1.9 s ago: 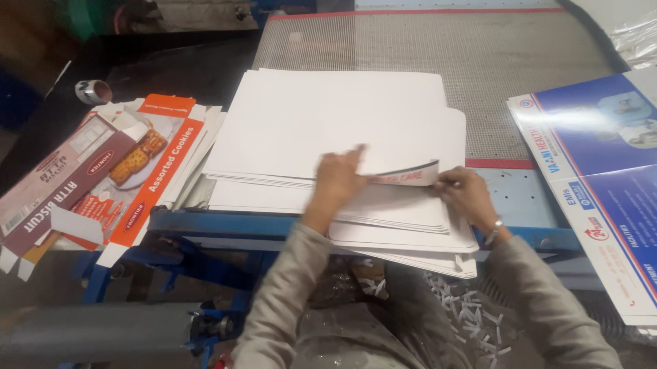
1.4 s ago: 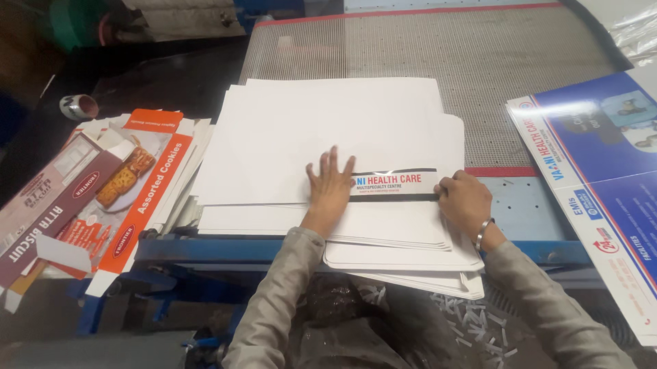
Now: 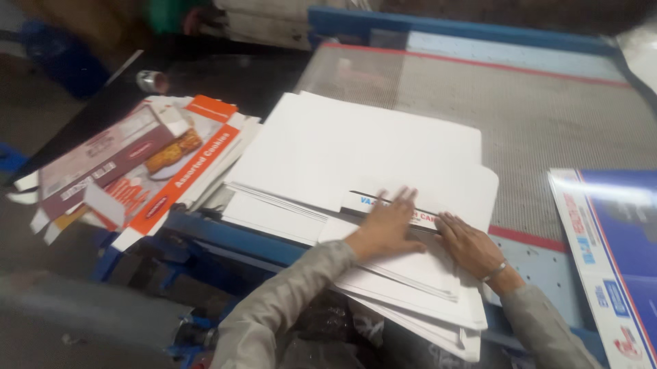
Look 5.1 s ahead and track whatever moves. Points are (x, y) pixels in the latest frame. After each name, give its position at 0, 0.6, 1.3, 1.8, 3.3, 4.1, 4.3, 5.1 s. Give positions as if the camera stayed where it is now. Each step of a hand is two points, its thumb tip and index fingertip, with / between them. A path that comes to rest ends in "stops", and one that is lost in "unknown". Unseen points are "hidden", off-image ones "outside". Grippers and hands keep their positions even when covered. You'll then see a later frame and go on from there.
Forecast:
white and blue printed card folder: (368, 162) (362, 164) (367, 158) (361, 163) hidden (634, 277) stops
white and blue printed card folder: hidden hidden hidden hidden (349, 171) (361, 175) (356, 172) (361, 159)
left hand: (419, 244)/(413, 204) (390, 220)/(391, 219) (410, 250)/(407, 210) (444, 236)/(425, 238) (343, 242)/(324, 215) (370, 259)/(355, 227) (440, 277)/(426, 256) (417, 236)/(411, 232)
right hand: (440, 237)/(439, 217) (444, 234)/(437, 226) (444, 229)/(442, 222) (434, 240)/(440, 237) unknown

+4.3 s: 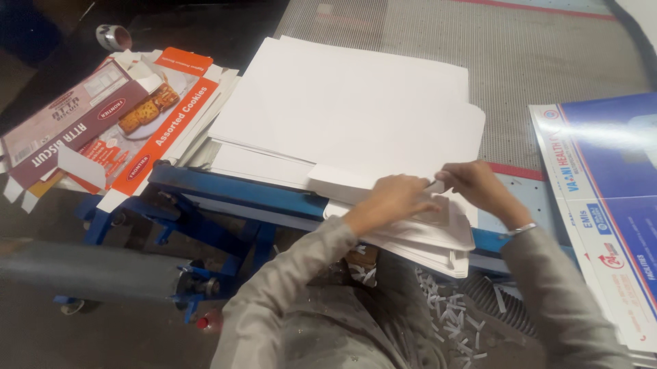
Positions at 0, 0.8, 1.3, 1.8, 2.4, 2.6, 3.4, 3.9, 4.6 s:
white and blue printed card folder: (347, 115) (351, 100) (348, 99) (345, 102) (342, 101) (347, 105) (349, 102) (349, 98) (356, 92)
left hand: (434, 206)/(420, 191) (410, 172)/(404, 170) (407, 172)/(405, 166) (409, 169)/(408, 165) (416, 173)/(411, 171) (415, 172)/(411, 169) (371, 148)/(354, 130) (403, 155)/(409, 136) (400, 158)/(405, 144)
right hand: (438, 178)/(440, 183) (413, 166)/(412, 160) (411, 165)/(411, 156) (412, 164)/(411, 157) (529, 248)/(523, 237) (446, 183)/(442, 173) (447, 175)/(451, 175) (444, 170)/(449, 168) (401, 144)/(406, 110)

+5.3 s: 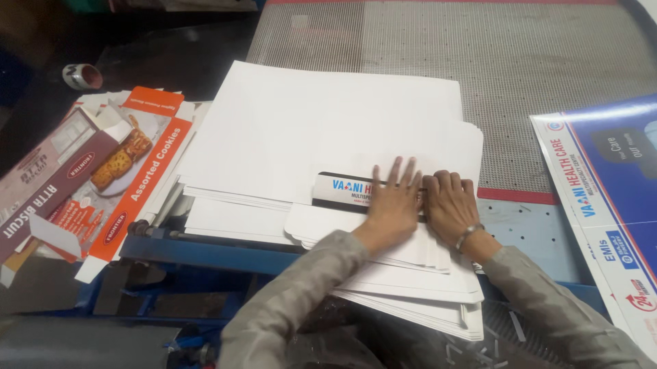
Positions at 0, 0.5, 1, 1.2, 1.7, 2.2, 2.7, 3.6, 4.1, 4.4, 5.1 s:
left hand: (416, 200)/(416, 168) (366, 171)/(364, 147) (372, 191)/(364, 152) (375, 177)/(369, 147) (399, 203)/(393, 166) (403, 212)/(388, 178) (404, 213)/(392, 174) (395, 203)/(400, 168) (344, 163)/(344, 140) (347, 164)/(346, 141) (427, 207)/(425, 197)
right hand: (424, 195)/(428, 182) (415, 204)/(412, 180) (345, 210)/(355, 165) (380, 191)/(398, 149) (444, 184)/(443, 172) (431, 216)/(444, 190) (428, 216)/(442, 191) (332, 208)/(343, 157) (385, 189)/(397, 150) (426, 223)/(420, 188) (444, 209)/(439, 193)

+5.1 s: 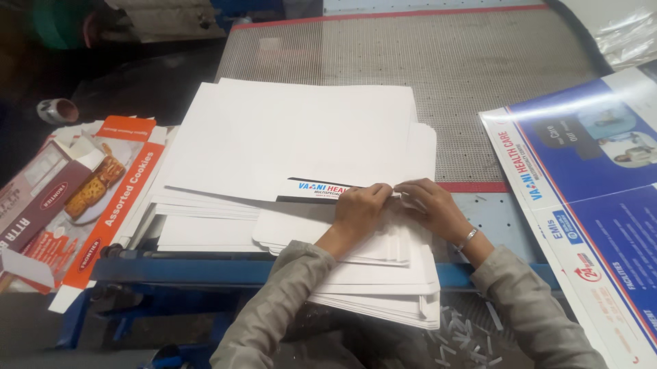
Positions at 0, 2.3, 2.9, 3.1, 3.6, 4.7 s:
white and blue printed card folder: (296, 141) hidden (597, 203) stops
white and blue printed card folder: hidden (269, 166) (280, 155) (278, 152) (279, 155) (274, 162)
left hand: (390, 204)/(387, 195) (380, 309)/(351, 242) (361, 262)/(340, 214) (364, 262)/(345, 215) (374, 238)/(365, 221) (358, 234)/(355, 231)

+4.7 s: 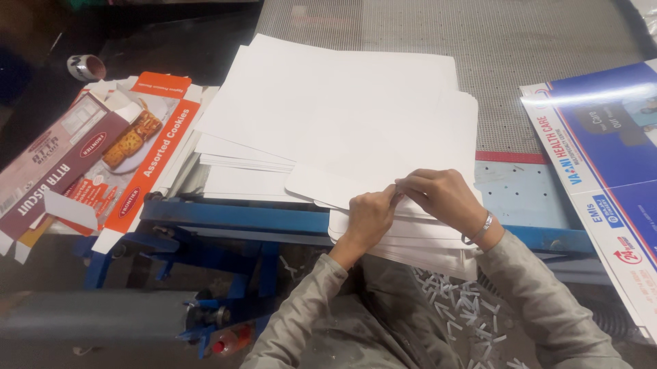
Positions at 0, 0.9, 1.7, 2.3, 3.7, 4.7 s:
white and blue printed card folder: (328, 118) (329, 119) (326, 116) (329, 111) (333, 103) (335, 101)
left hand: (403, 193)/(398, 191) (401, 193)/(399, 187) (408, 196)/(405, 189) (377, 176)/(362, 151) (382, 147)/(382, 126) (392, 171)/(382, 140)
right hand: (402, 190)/(399, 184) (408, 194)/(406, 179) (504, 236)/(502, 219) (437, 174)/(437, 170) (380, 143)/(389, 103) (424, 164)/(416, 149)

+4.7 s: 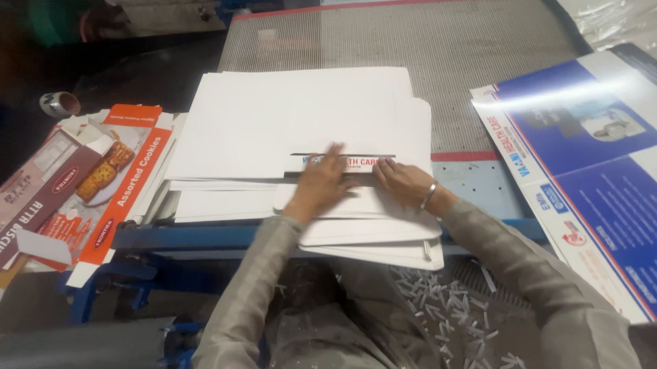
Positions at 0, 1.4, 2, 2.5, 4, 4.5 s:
white and blue printed card folder: (296, 123) (642, 173) (626, 174) (651, 69) (528, 116) (531, 123)
stack of blue printed folders: (597, 176) (639, 191) (622, 191) (647, 91) (527, 124) (531, 130)
left hand: (355, 185)/(343, 157) (554, 189)/(515, 193) (541, 188)/(533, 179) (540, 61)/(516, 35) (473, 180)/(454, 164) (343, 240)/(326, 189)
right hand: (386, 176)/(377, 163) outside outside outside (587, 143)/(586, 143) (414, 215)/(394, 198)

